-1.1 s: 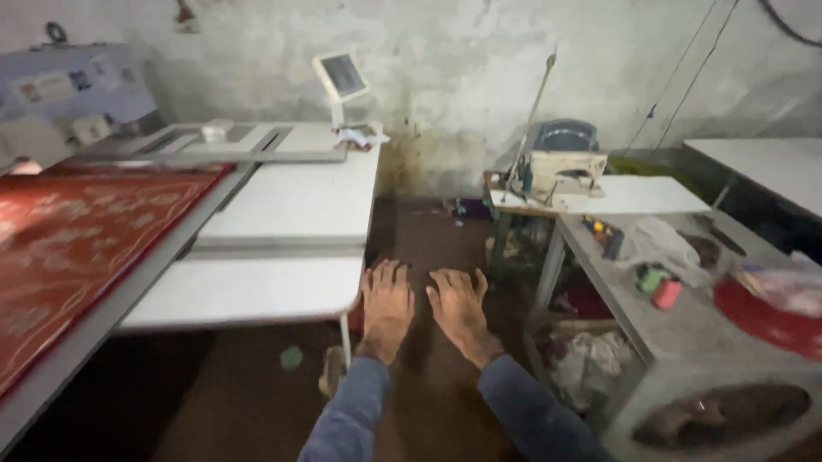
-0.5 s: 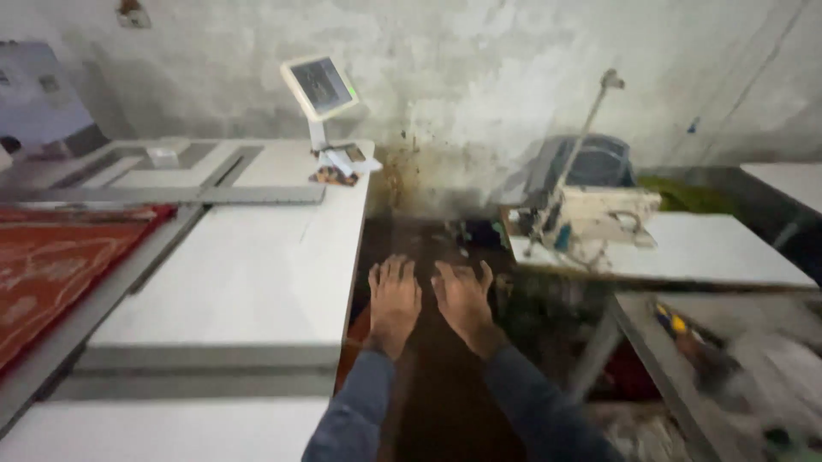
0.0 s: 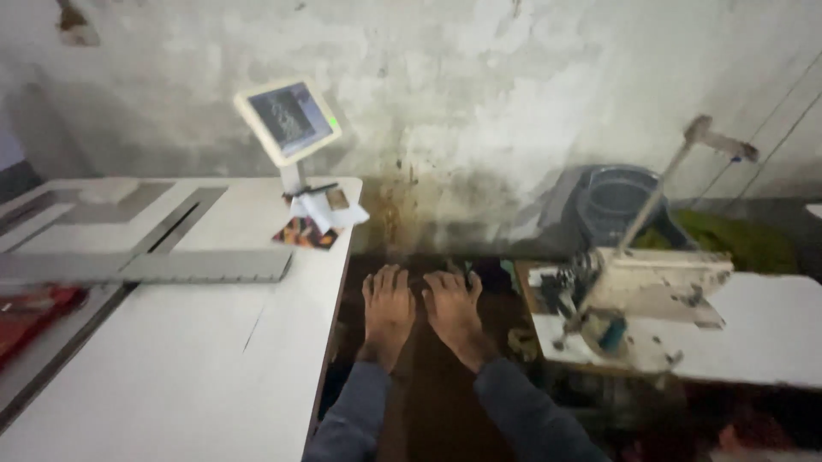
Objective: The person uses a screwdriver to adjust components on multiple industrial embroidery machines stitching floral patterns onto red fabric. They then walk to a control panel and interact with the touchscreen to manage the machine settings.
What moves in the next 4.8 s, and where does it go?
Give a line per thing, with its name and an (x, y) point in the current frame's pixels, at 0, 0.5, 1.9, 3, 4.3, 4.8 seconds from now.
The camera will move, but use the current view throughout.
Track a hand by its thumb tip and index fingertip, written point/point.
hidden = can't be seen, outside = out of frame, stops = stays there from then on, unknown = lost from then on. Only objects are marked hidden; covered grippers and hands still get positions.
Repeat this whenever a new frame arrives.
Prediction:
left hand: (408, 292)/(404, 274) (380, 254)/(367, 241) (260, 291)/(243, 284) (254, 288)/(243, 285) (246, 296)/(230, 283) (252, 291)/(230, 278)
right hand: (426, 290)/(426, 278) (404, 246)/(405, 239) (254, 269)/(246, 259) (253, 221)/(255, 226) (244, 277)/(227, 268) (250, 267)/(245, 264)

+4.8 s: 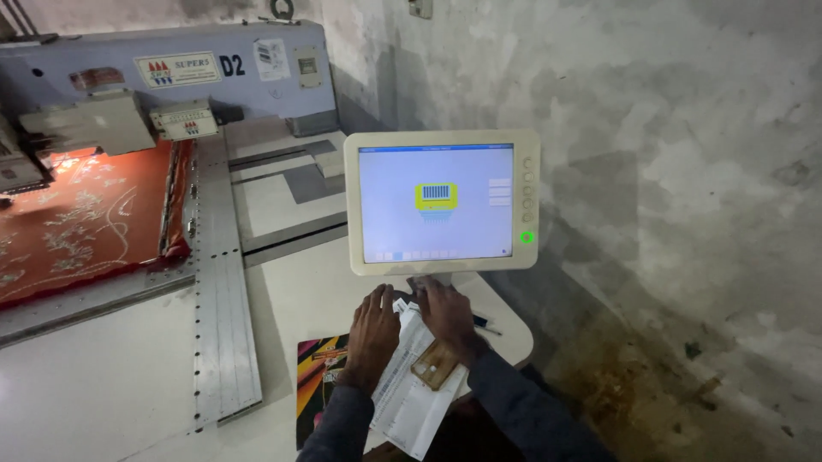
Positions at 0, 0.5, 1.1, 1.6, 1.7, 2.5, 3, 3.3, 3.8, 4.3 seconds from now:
left hand: (397, 316)/(393, 289) (389, 314)/(376, 281) (372, 313)/(361, 272) (378, 314)/(361, 280) (381, 312)/(362, 279) (342, 320)/(310, 290) (229, 372)/(183, 349) (131, 429)/(67, 412) outside outside
right hand: (417, 293)/(419, 285) (452, 293)/(455, 270) (438, 312)/(443, 279) (422, 313)/(428, 279) (419, 313)/(424, 280) (347, 311)/(351, 279) (227, 364)/(225, 327) (128, 416)/(120, 375) outside outside

